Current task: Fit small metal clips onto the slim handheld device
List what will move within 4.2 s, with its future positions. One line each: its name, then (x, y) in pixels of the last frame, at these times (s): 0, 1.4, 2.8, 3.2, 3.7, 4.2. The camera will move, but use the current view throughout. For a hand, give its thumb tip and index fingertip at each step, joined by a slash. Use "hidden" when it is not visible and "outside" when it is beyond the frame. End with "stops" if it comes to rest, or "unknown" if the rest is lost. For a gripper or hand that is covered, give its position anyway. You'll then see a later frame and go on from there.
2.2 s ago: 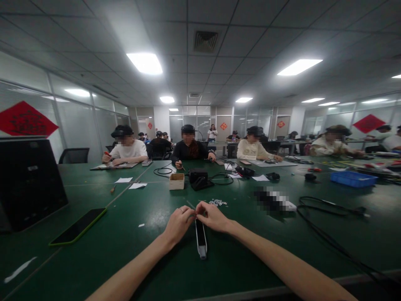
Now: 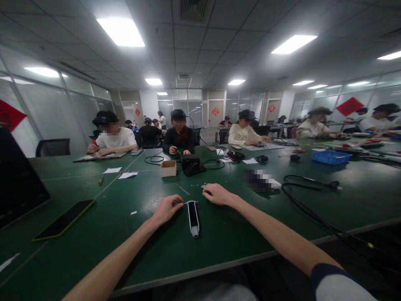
right hand: (204, 193)/(204, 196) (219, 183)/(218, 183) (217, 185)/(217, 186) (217, 182)/(214, 181) (199, 198)/(195, 196) (199, 200)/(196, 199)

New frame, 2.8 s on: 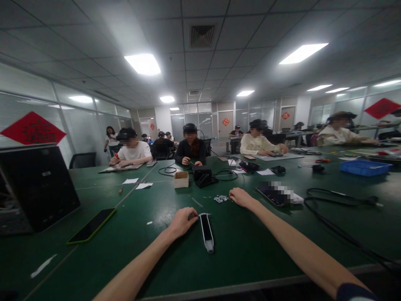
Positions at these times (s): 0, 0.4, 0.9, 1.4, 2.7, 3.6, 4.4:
right hand: (232, 197)/(231, 198) (231, 194)/(227, 192) (213, 210)/(209, 208) (213, 212)/(210, 211) (212, 215)/(209, 214) (211, 214)/(210, 214) (214, 215)/(211, 219)

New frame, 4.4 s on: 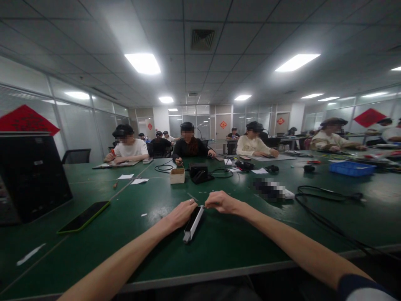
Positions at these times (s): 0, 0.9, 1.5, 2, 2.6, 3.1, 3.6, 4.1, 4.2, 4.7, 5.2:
slim black and silver handheld device: (194, 223) (194, 219) (202, 217) (206, 224) stops
left hand: (194, 209)/(199, 212) (191, 207)/(194, 209) (190, 206)/(194, 209) (195, 207)/(196, 210) (196, 209)/(197, 211) (197, 211)/(197, 212) (198, 211)/(198, 209) (198, 206)/(199, 204) (198, 207)/(199, 205) (197, 208)/(199, 206) (194, 208)/(193, 209)
right hand: (209, 207)/(205, 211) (201, 201)/(202, 201) (204, 200)/(202, 200) (205, 205)/(203, 204) (229, 196)/(226, 196) (229, 196)/(227, 197) (207, 202)/(206, 203) (200, 205)/(199, 205) (200, 205)/(199, 206) (202, 207)/(201, 207) (207, 204)/(205, 205)

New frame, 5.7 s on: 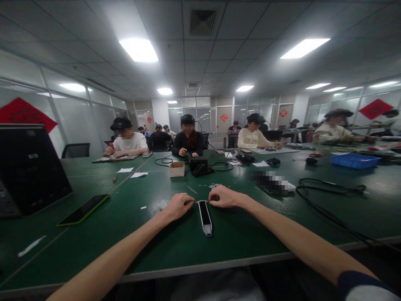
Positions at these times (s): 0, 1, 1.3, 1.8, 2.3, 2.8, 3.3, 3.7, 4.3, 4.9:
right hand: (211, 203)/(211, 204) (211, 203)/(211, 204) (210, 203)/(210, 204) (217, 188)/(219, 190) (230, 186)/(229, 186) (224, 186)/(222, 186) (223, 187)/(223, 188) (213, 198)/(210, 199) (209, 199)/(204, 200) (209, 201)/(206, 200)

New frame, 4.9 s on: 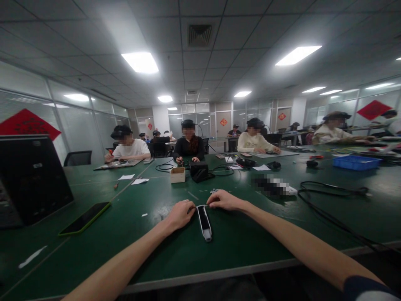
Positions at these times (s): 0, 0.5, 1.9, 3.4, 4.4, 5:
slim black and silver handheld device: (204, 222) (204, 222) (198, 223) (181, 223) (187, 221) (192, 219)
left hand: (194, 209)/(195, 211) (194, 210)/(196, 211) (191, 208)/(193, 212) (194, 208)/(195, 211) (190, 200)/(191, 201) (193, 200)/(192, 200)
right hand: (211, 207)/(207, 206) (209, 207)/(207, 206) (204, 207)/(205, 206) (205, 216)/(202, 221) (199, 204)/(201, 204) (199, 201)/(196, 200)

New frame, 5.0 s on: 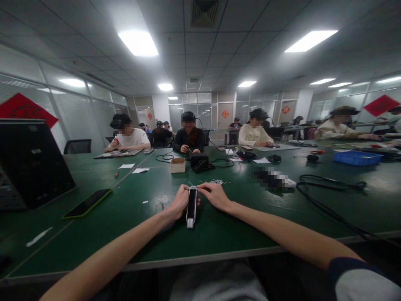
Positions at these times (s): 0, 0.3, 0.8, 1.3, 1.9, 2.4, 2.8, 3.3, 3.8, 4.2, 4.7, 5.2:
slim black and silver handheld device: (192, 207) (201, 208) stops
bunch of small flat metal clips: (216, 181) (216, 181) (216, 181) (216, 181) (215, 182) (215, 182) (227, 173) (231, 179) stops
left hand: (193, 189)/(192, 189) (193, 195)/(194, 197) (194, 198)/(194, 198) (193, 198)/(193, 199) (193, 198)/(193, 198) (193, 198)/(193, 199) (193, 199)/(194, 199) (194, 198)/(194, 198) (195, 198)/(194, 198) (194, 198)/(194, 196) (197, 193)/(197, 192) (198, 193)/(198, 192)
right hand: (199, 190)/(195, 189) (203, 192)/(200, 192) (205, 199)/(202, 195) (206, 198)/(204, 196) (211, 189)/(209, 187) (216, 181)/(216, 182) (230, 172)/(229, 172) (232, 177)/(232, 176) (225, 184)/(229, 187) (211, 185)/(211, 186) (201, 193)/(198, 193) (199, 192)/(198, 192)

